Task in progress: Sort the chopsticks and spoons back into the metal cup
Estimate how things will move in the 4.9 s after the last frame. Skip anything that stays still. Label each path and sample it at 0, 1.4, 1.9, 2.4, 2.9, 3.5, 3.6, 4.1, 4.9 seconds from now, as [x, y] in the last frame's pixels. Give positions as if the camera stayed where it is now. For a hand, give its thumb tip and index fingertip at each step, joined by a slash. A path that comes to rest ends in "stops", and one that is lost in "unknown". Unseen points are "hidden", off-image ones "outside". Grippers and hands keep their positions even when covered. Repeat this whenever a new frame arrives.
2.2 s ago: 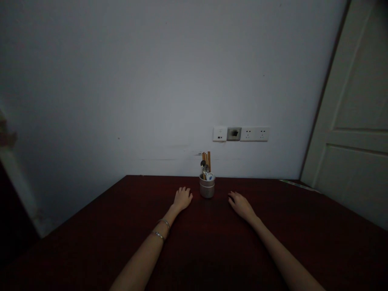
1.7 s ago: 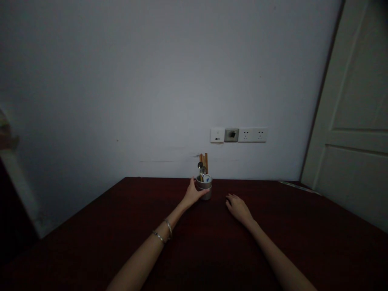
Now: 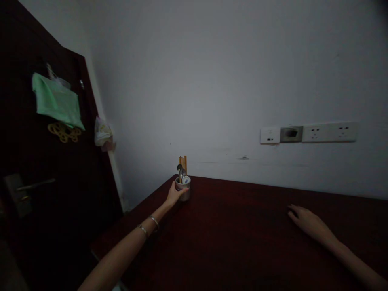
small thin metal spoon: hidden hidden [178, 177] [178, 177] [179, 178] [181, 177] [181, 177] [181, 175] [176, 159]
left hand: [187, 189]/[182, 181] [186, 196]/[180, 184] [177, 192]/[174, 183] [177, 177]/[177, 178] [180, 177]/[180, 178] [182, 176]/[182, 178] [182, 176]/[182, 179] [181, 176]/[181, 178] [173, 153]/[173, 154]
right hand: [288, 213]/[287, 207] [288, 211]/[286, 207] [239, 194]/[236, 187] [184, 199]/[190, 180] [181, 199]/[185, 183] [185, 197]/[187, 184] stops

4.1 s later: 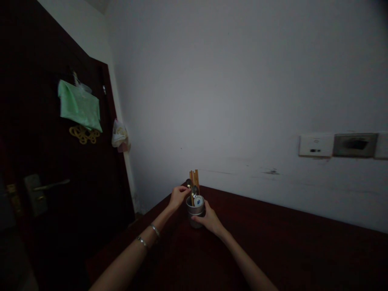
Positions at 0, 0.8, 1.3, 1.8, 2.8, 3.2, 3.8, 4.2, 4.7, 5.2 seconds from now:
small thin metal spoon: [190, 190] [185, 170] [193, 178] [199, 178] [221, 203] stops
white ceramic spoon: [199, 201] [199, 201] [199, 201] [199, 201] [198, 200] [199, 200] [198, 199] [197, 189] [182, 188] [166, 218]
left hand: [191, 189]/[191, 191] [182, 162]/[183, 162] [193, 168]/[193, 169] [200, 167]/[199, 168] [198, 197]/[198, 198] [197, 198]/[197, 200] [200, 194]/[198, 197] [197, 177]/[196, 179] [181, 175]/[182, 177] [170, 207]/[166, 212]
right hand: [195, 218]/[199, 198] [194, 218]/[198, 198] [201, 214]/[205, 191] [201, 195]/[201, 198] [225, 209]/[224, 214] [226, 211]/[226, 213] [225, 211]/[226, 212] [223, 198]/[224, 200] [218, 194]/[217, 198] [220, 195]/[220, 199]

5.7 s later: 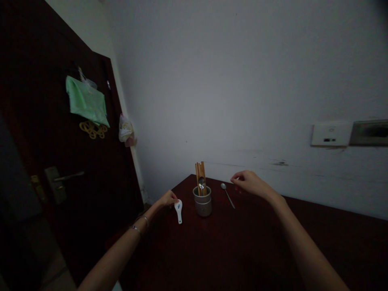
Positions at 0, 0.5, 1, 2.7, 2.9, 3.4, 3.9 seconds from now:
large metal spoon: [202, 184] [202, 184] [202, 184] [204, 184] [204, 183] [213, 175] [222, 240]
left hand: [181, 202]/[177, 205] [178, 204]/[178, 205] [179, 197]/[178, 199] [204, 178]/[205, 182] [204, 174]/[205, 178] [211, 159]/[212, 159] [223, 202]/[219, 207]
right hand: [232, 181]/[232, 186] [232, 182]/[232, 187] [233, 184]/[233, 188] [216, 192]/[217, 188] [220, 191]/[220, 186] [220, 185]/[218, 176] [219, 233]/[220, 235]

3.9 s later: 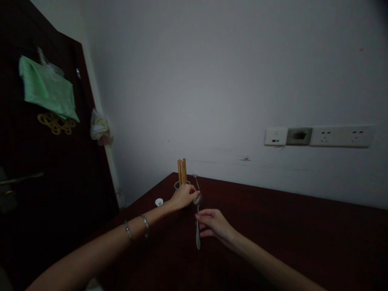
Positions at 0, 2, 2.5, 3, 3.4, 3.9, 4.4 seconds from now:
large metal spoon: [198, 220] [136, 244] stops
wooden chopstick: hidden hidden hidden hidden hidden [170, 158] [193, 199]
wooden chopstick: hidden hidden hidden hidden hidden [173, 158] [196, 199]
left hand: [200, 192]/[197, 197] [136, 240]/[135, 241] [177, 176]/[175, 174] [184, 175]/[183, 176] [181, 174]/[181, 175] [171, 151]/[171, 151] [195, 180]/[194, 183]
right hand: [196, 216]/[197, 218] [207, 242]/[199, 243] [209, 243]/[199, 243] [208, 242]/[199, 243] [208, 242]/[199, 243] [206, 231]/[199, 230] [195, 195]/[195, 192]

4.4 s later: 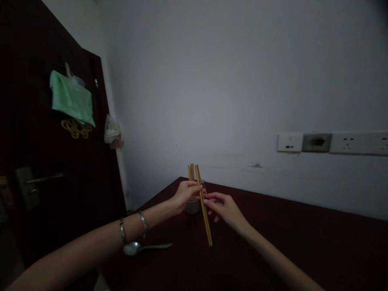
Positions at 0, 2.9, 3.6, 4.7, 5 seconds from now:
wooden chopstick: [202, 205] [176, 191] stops
wooden chopstick: [205, 205] [235, 239] stops
wooden chopstick: hidden hidden hidden [187, 158] [206, 192]
wooden chopstick: hidden hidden hidden [190, 158] [208, 191]
left hand: [204, 186]/[204, 189] [194, 181]/[194, 180] [194, 180]/[194, 181] [190, 146]/[190, 147] [208, 173]/[208, 177]
right hand: [205, 202]/[204, 199] [234, 221]/[235, 230] [236, 222]/[236, 231] [227, 207]/[226, 210] [211, 196]/[209, 196]

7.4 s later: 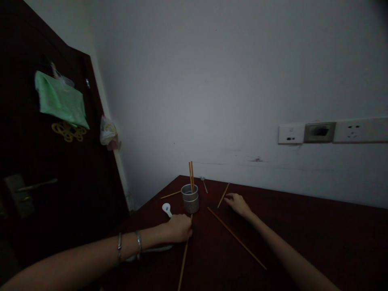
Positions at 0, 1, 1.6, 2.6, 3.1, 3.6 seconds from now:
wooden chopstick: [190, 177] [191, 177] [190, 159] [161, 184] [140, 221] [143, 222]
wooden chopstick: [193, 177] [193, 177] [192, 159] [234, 201] [236, 207] [234, 208]
left hand: [191, 231]/[187, 233] [194, 172]/[193, 174] [188, 145]/[189, 146] [173, 171]/[172, 171] [155, 203]/[153, 201] [160, 206]/[157, 203]
right hand: [226, 198]/[225, 197] [238, 201]/[235, 202] [238, 196]/[236, 196] [243, 210]/[242, 209] [246, 215]/[245, 214] [245, 214]/[244, 214]

